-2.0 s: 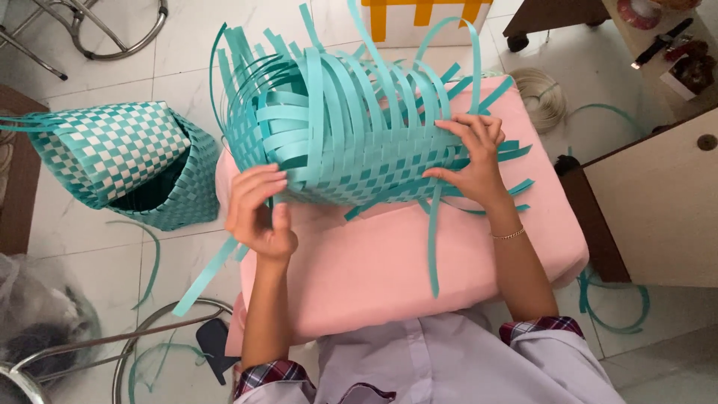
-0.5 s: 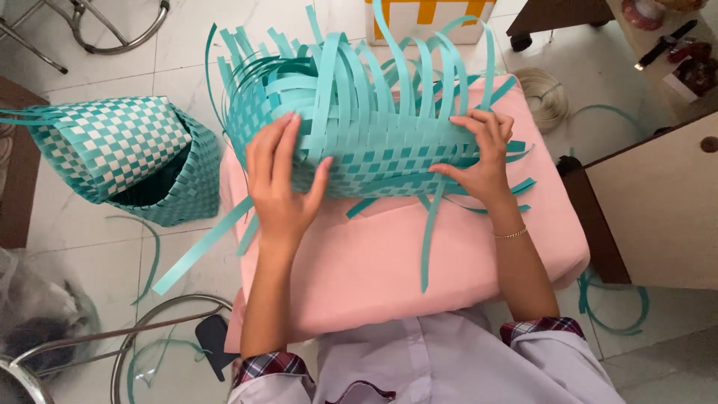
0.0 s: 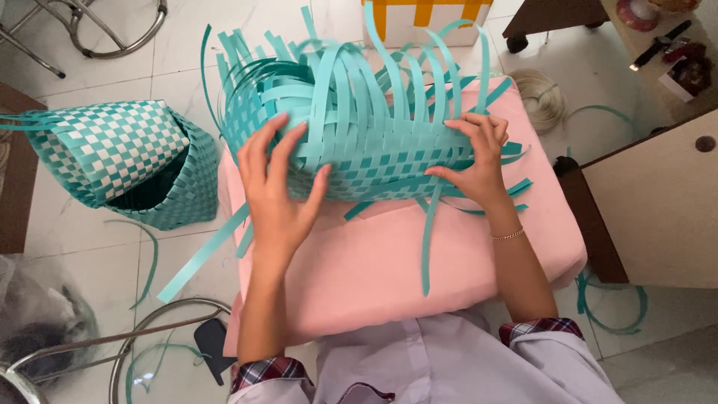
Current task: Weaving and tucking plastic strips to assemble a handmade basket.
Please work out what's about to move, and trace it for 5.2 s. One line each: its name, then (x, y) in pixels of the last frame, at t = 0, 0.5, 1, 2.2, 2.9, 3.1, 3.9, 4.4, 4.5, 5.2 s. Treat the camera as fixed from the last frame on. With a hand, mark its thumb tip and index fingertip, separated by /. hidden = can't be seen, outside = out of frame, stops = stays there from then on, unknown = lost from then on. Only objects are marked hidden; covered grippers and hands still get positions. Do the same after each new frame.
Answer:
left hand: (329, 162)/(302, 124) (339, 129)/(301, 99) (328, 129)/(300, 102) (314, 191)/(302, 147) (291, 172)/(288, 167) (293, 173)/(290, 166) (297, 174)/(295, 159) (304, 158)/(289, 169) (308, 154)/(293, 167) (324, 158)/(306, 150)
right hand: (422, 165)/(443, 123) (466, 148)/(451, 123) (480, 136)/(471, 131) (486, 149)/(474, 150) (485, 150)/(471, 149) (484, 147)/(471, 148) (484, 151)/(473, 152) (482, 151)/(472, 153) (483, 151)/(473, 152) (492, 150)/(479, 158)

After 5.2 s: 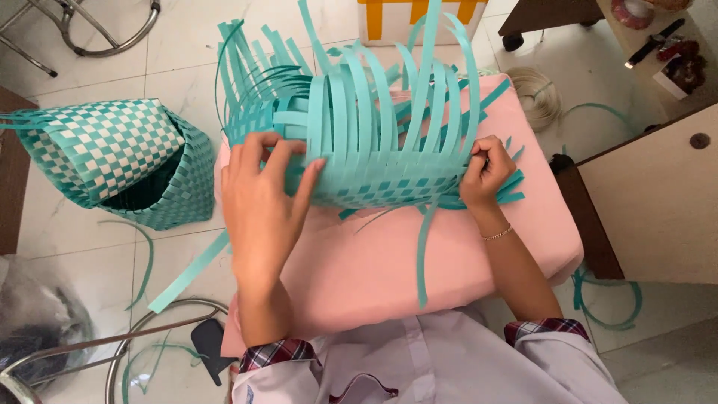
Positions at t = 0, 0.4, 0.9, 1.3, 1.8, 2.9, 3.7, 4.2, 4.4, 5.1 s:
left hand: (319, 160)/(301, 153) (311, 174)/(287, 174) (305, 169)/(285, 172) (256, 164)/(268, 144) (289, 181)/(285, 159) (325, 165)/(305, 115) (316, 149)/(307, 123) (369, 210)/(382, 172) (367, 197)/(379, 168) (389, 194)/(392, 172)
right hand: (486, 151)/(473, 158) (481, 148)/(469, 151) (479, 152)/(469, 154) (482, 152)/(472, 153) (481, 152)/(472, 154) (477, 160)/(478, 169) (481, 154)/(470, 154) (480, 156)/(471, 164) (480, 154)/(476, 153) (375, 204)/(408, 158)

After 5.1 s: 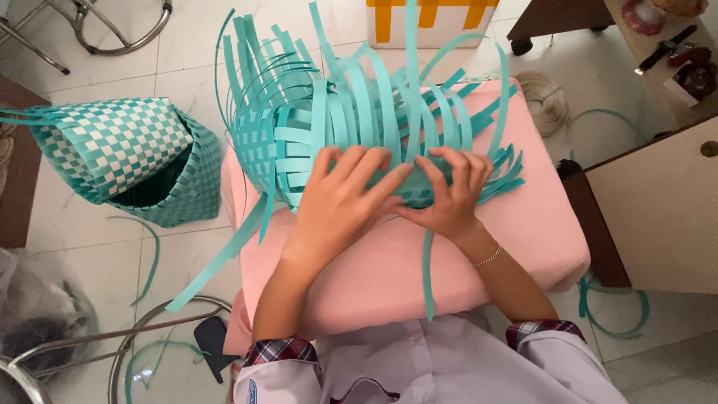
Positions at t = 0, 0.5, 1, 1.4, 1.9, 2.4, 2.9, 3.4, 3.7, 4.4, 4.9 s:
left hand: (400, 191)/(404, 170) (293, 163)/(299, 154) (305, 162)/(305, 165) (260, 162)/(262, 157) (325, 160)/(331, 159) (341, 146)/(338, 144) (334, 131)/(326, 120) (311, 127)/(307, 104) (289, 126)/(290, 115) (334, 150)/(328, 128) (331, 139)/(317, 140)
right hand: (385, 201)/(419, 156) (388, 210)/(422, 161) (386, 205)/(420, 165) (389, 201)/(422, 158) (389, 197)/(423, 155) (396, 200)/(427, 154) (376, 163)/(367, 144) (329, 140)/(348, 126) (332, 140)/(350, 129) (340, 119)/(342, 121) (359, 144)/(357, 139)

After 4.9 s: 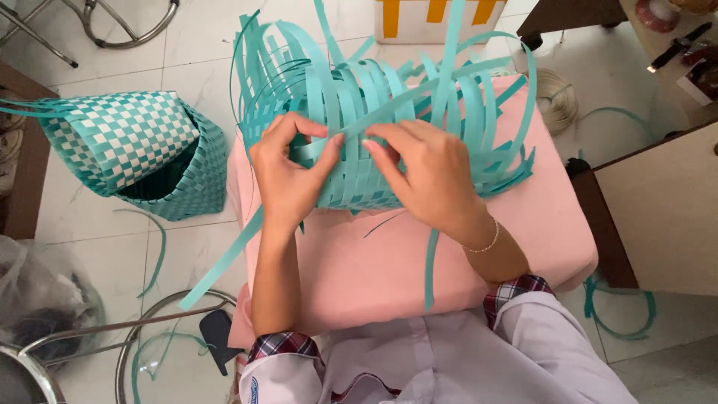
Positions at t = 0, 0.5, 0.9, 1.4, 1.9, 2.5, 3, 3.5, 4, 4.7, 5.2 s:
left hand: (341, 136)/(326, 137) (332, 130)/(318, 135) (320, 127)/(306, 137) (329, 137)/(315, 138) (327, 128)/(306, 96) (359, 154)/(362, 171) (355, 158)/(383, 145) (348, 157)/(372, 152) (361, 156)/(371, 153) (367, 156)/(361, 151) (359, 145)/(355, 131)
right hand: (369, 141)/(367, 136) (356, 142)/(363, 130) (359, 149)/(369, 144) (351, 138)/(363, 131) (359, 131)/(379, 145) (387, 115)/(395, 77) (406, 128)/(385, 116) (399, 205)/(378, 194) (384, 145)/(386, 131) (384, 145)/(391, 124) (428, 190)/(415, 198)

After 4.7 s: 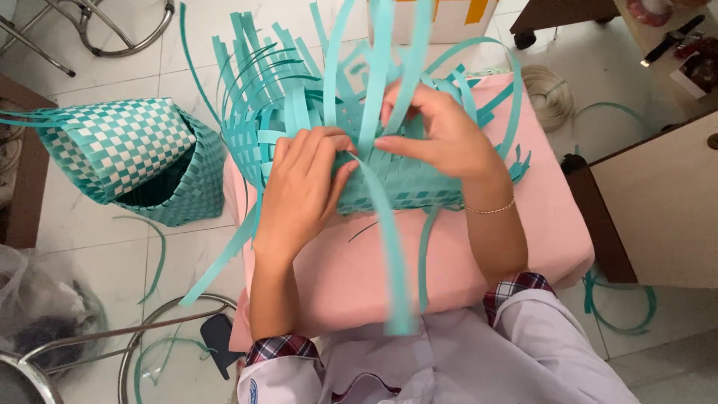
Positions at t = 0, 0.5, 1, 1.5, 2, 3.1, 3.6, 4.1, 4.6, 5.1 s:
unfinished turquoise woven basket: (362, 141) (361, 142) (366, 143) (364, 143) (361, 143) (344, 111) (349, 123) (351, 120) (350, 136) (352, 138)
left hand: (356, 158)/(351, 153) (348, 147)/(344, 133) (344, 160)/(359, 158) (379, 164)/(358, 163) (366, 173)/(362, 162) (337, 137)/(309, 175) (345, 152)/(328, 169) (331, 143)/(302, 178) (330, 142)/(311, 167) (353, 142)/(346, 107)
right hand: (374, 146)/(381, 125) (416, 190)/(404, 198) (383, 121)/(383, 128) (393, 128)/(364, 126) (387, 140)/(351, 146) (377, 124)/(364, 124) (366, 135)/(358, 108) (371, 141)/(362, 153) (368, 127)/(352, 126) (362, 125)/(374, 123)

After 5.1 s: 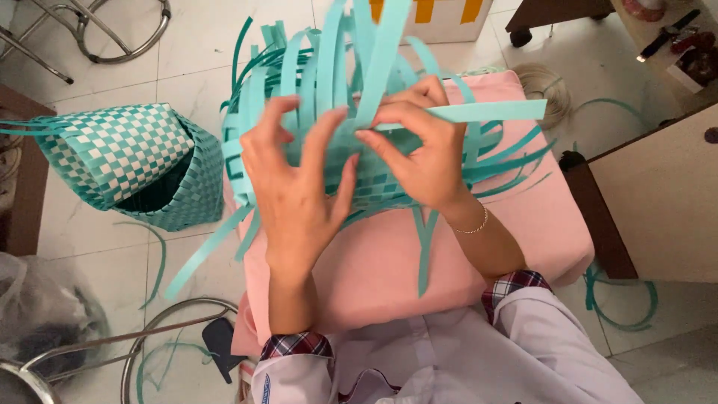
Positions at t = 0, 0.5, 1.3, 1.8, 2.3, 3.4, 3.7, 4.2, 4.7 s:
unfinished turquoise woven basket: (348, 140) (343, 142) (334, 138) (336, 137) (328, 136) (334, 140) (336, 143) (327, 150) (315, 148)
left hand: (349, 145)/(341, 110) (349, 134)/(346, 126) (323, 137)/(323, 133) (332, 131)/(323, 135) (321, 127)/(312, 134) (366, 143)/(366, 136) (368, 146)/(366, 131) (364, 146)/(366, 109) (338, 146)/(316, 116)
right hand: (357, 127)/(369, 125) (393, 122)/(378, 108) (355, 125)/(354, 93) (355, 141)/(375, 132) (351, 147)/(368, 140) (377, 121)/(378, 129) (371, 138)/(386, 128) (431, 122)/(412, 132) (384, 133)/(357, 129)

